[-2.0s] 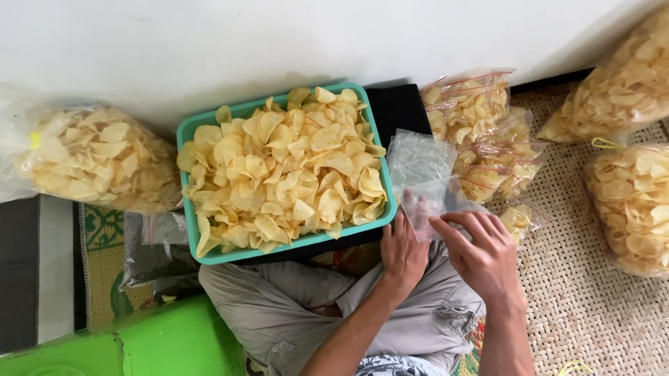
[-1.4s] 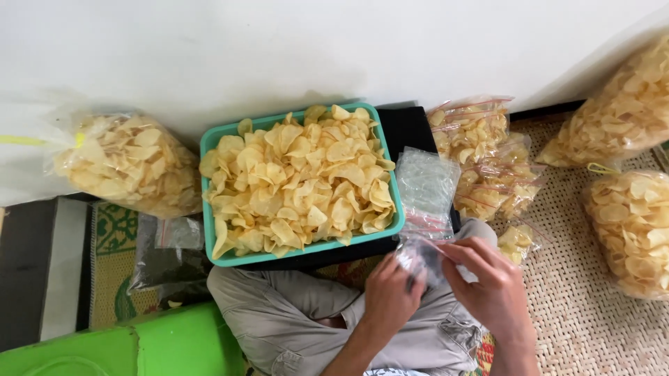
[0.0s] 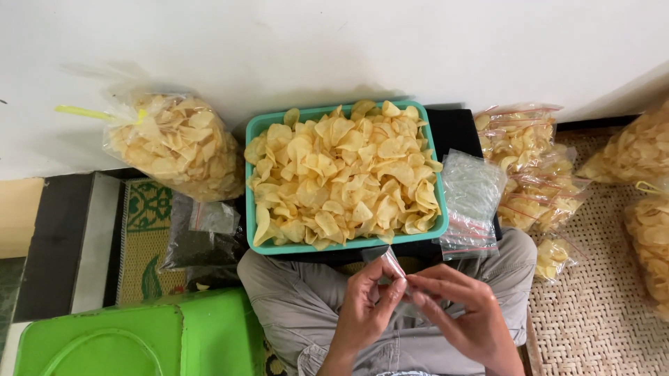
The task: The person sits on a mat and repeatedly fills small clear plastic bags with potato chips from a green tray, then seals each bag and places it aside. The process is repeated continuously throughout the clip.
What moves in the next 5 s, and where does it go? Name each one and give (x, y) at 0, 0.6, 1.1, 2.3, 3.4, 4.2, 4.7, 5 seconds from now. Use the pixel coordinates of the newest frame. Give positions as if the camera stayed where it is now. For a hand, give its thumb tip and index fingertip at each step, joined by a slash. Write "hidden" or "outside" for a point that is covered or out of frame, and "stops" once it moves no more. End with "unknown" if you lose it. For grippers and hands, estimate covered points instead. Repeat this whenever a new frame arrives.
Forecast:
small clear zip bag: (387, 265) (401, 270) (396, 252) (394, 278) (372, 270) (319, 267) (319, 262) (334, 262)
small oval potato chip: hidden hidden hidden hidden hidden (325, 228) (327, 230) (341, 269)
left hand: (407, 282)/(403, 291) (407, 272)/(404, 282) (401, 267)/(393, 260) (374, 282)/(387, 268) (365, 266)/(358, 254) (306, 268)/(298, 257) (306, 256)/(299, 249) (321, 262)/(317, 250)
right hand: (412, 300)/(401, 280) (408, 278)/(404, 277) (401, 272)/(399, 266) (409, 270)/(402, 259) (390, 269)/(384, 267) (340, 250)/(349, 230) (335, 233)/(343, 234) (351, 267)/(359, 271)

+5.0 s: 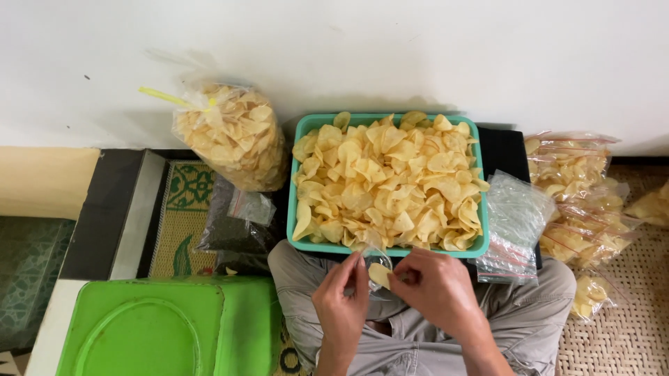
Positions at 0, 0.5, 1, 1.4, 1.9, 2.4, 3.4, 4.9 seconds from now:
small clear zip bag: (376, 267) (408, 281) (416, 279) (415, 278) (412, 276) (416, 274) (422, 278) (422, 271)
small oval potato chip: (379, 275) (408, 275) (414, 280) (414, 278) (412, 276) hidden hidden hidden
potato chip: hidden hidden hidden (441, 228) (431, 257) (425, 277) (420, 279) hidden
left hand: (363, 265)/(361, 253) (402, 276)/(405, 266) (406, 272)/(407, 262) (406, 270)/(407, 262) (402, 266)/(403, 256) (416, 281)/(417, 272) (411, 272)/(409, 259) (409, 265)/(407, 253)
right hand: (390, 275)/(397, 280) (402, 278)/(402, 264) (438, 227)/(430, 206) (440, 225)/(443, 222) (445, 261)/(445, 257) (414, 275)/(415, 272) (444, 215)/(446, 212) (450, 223)/(446, 215)

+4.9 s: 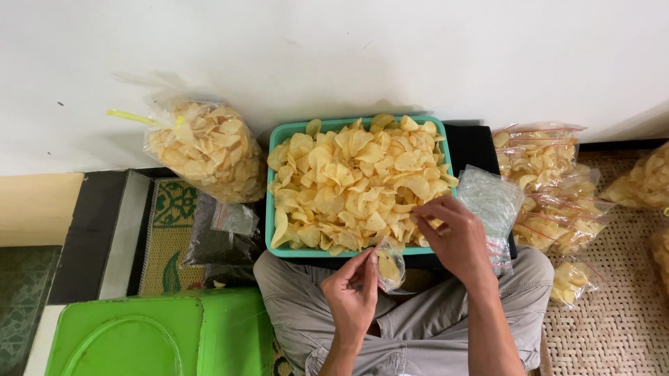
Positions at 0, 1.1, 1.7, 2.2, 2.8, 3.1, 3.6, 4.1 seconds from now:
small clear zip bag: (389, 266) (377, 256) (380, 248) (375, 250) (373, 255) (374, 261) (385, 272) (384, 275)
potato chip: (406, 210) (382, 236) (376, 244) (372, 248) (371, 252) hidden hidden hidden
large potato chip: hidden hidden (415, 187) (411, 190) (412, 230) (382, 249) (388, 255) (383, 276)
left hand: (376, 261)/(375, 249) (369, 250)/(370, 241) (367, 242)/(369, 234) (362, 245)/(361, 236) (359, 248)/(361, 239) (360, 254)/(366, 244) (372, 265)/(377, 258) (378, 269)/(378, 265)
right hand: (416, 218)/(411, 211) (377, 253)/(381, 255) (393, 240)/(388, 231) (417, 202)/(425, 204) (424, 255)/(426, 245) (396, 271)/(397, 267) (387, 273)/(384, 263) (389, 274)/(378, 271)

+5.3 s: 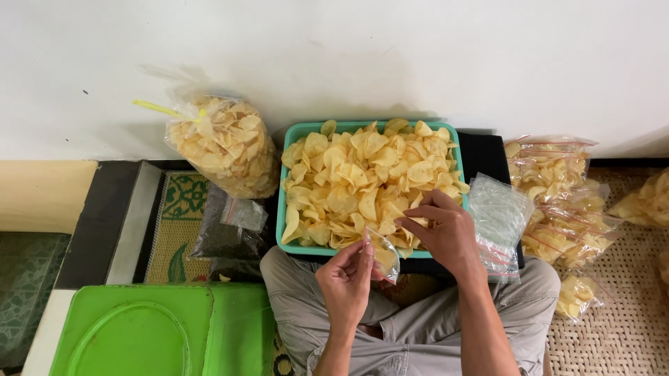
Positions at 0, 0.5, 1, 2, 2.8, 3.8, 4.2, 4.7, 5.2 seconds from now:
small clear zip bag: (382, 258) (393, 263) (393, 271) (364, 263) (370, 265) (383, 276) (357, 264) (342, 262) (354, 263)
potato chip: (392, 221) (396, 253) (392, 255) hidden hidden hidden hidden hidden hidden
potato chip: hidden hidden hidden (376, 198) (376, 250) (384, 276) (356, 264) hidden hidden
round potato chip: hidden hidden hidden hidden hidden hidden hidden (340, 202) (364, 214)
left hand: (372, 252)/(373, 243) (382, 257)/(386, 247) (383, 263)/(385, 251) (351, 257)/(354, 246) (352, 256)/(357, 243) (371, 263)/(379, 260) (339, 256)/(345, 247) (326, 254)/(335, 249) (338, 253)/(343, 243)
right hand: (399, 221)/(405, 216) (397, 265)/(403, 262) (387, 265)/(393, 253) (369, 199)/(380, 185) (387, 259)/(392, 252) (378, 270)/(384, 260) (369, 226)/(367, 223) (347, 206)/(358, 209) (375, 220)/(383, 228)

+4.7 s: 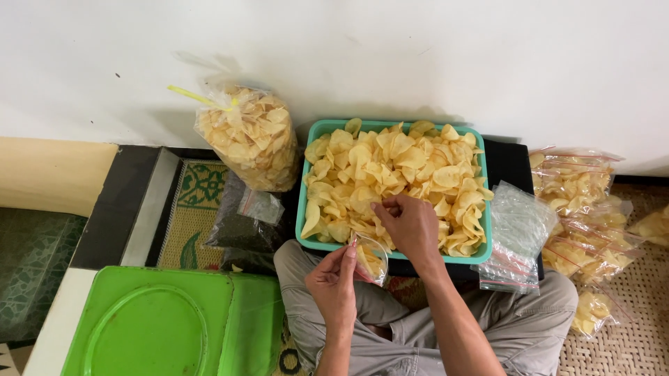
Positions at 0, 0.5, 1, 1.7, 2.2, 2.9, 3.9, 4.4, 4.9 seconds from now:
small clear zip bag: (369, 260) (381, 262) (391, 267) (396, 269) (401, 271) (420, 274) (431, 313) (430, 313) (402, 301)
round potato chip: (366, 201) (395, 213) (391, 245) (392, 256) (399, 255) (420, 262) (426, 303) (424, 310) (394, 293)
left hand: (354, 251)/(362, 247) (366, 251)/(371, 241) (381, 256)/(386, 250) (379, 256)/(388, 249) (393, 256)/(400, 253) (409, 263)/(411, 256) (439, 325)/(429, 297) (427, 325)/(426, 300) (417, 327)/(404, 291)
right hand: (373, 205)/(382, 208) (407, 221)/(414, 228) (394, 258)/(402, 269) (396, 258)/(397, 253) (400, 262)/(401, 263) (424, 293)/(420, 262) (463, 306)/(442, 304) (423, 334)/(425, 293) (408, 334)/(413, 317)

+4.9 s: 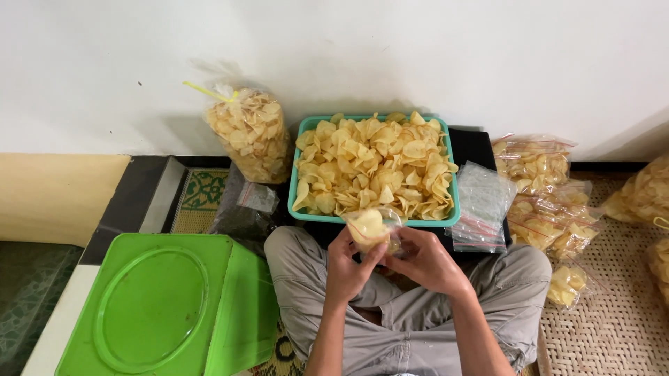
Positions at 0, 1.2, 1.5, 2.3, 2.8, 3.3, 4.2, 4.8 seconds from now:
small clear zip bag: (374, 232) (393, 233) (393, 233) (386, 241) (382, 243) (395, 245) (402, 237) (406, 238)
round potato chip: (367, 226) (385, 228) (386, 225) (385, 231) (380, 235) (396, 242) (400, 233) hidden
left hand: (386, 248)/(375, 223) (394, 238)/(388, 219) (392, 234)/(387, 217) (388, 235)/(384, 244) (387, 236)/(390, 234) (397, 258)/(391, 249) (394, 227)/(382, 220) (396, 223)/(399, 224)
right hand: (381, 260)/(385, 248) (395, 254)/(399, 248) (394, 251)/(396, 246) (401, 233)/(395, 225) (396, 246)/(401, 247) (418, 240)/(416, 245) (410, 236)/(416, 238) (404, 237)/(406, 236)

